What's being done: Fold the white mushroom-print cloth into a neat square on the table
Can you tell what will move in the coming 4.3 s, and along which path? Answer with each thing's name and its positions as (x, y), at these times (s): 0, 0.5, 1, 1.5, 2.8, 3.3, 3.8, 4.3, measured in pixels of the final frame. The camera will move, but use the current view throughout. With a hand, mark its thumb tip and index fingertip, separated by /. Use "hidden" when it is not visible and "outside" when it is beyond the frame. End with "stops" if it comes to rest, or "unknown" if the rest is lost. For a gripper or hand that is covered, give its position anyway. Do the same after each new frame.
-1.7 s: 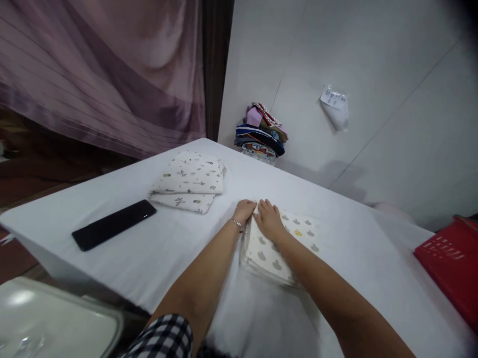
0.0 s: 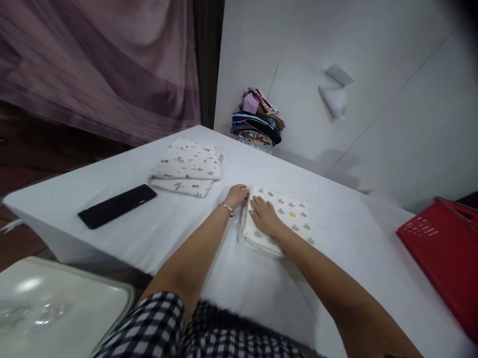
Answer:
white mushroom-print cloth: (276, 223) (282, 228) (284, 231) (284, 231) (283, 230) (282, 229) (277, 223) (276, 222)
left hand: (249, 191)/(248, 188) (241, 212)/(242, 208) (246, 223)/(244, 229) (249, 223)/(244, 232) (244, 226)/(242, 232) (244, 225)/(241, 230) (252, 211)/(246, 214) (251, 208)/(246, 211)
right hand: (251, 212)/(249, 201) (252, 242)/(248, 225) (252, 244)/(250, 223) (252, 244)/(249, 226) (249, 252)/(248, 227) (252, 251)/(253, 229) (296, 239)/(296, 227) (290, 234)/(290, 224)

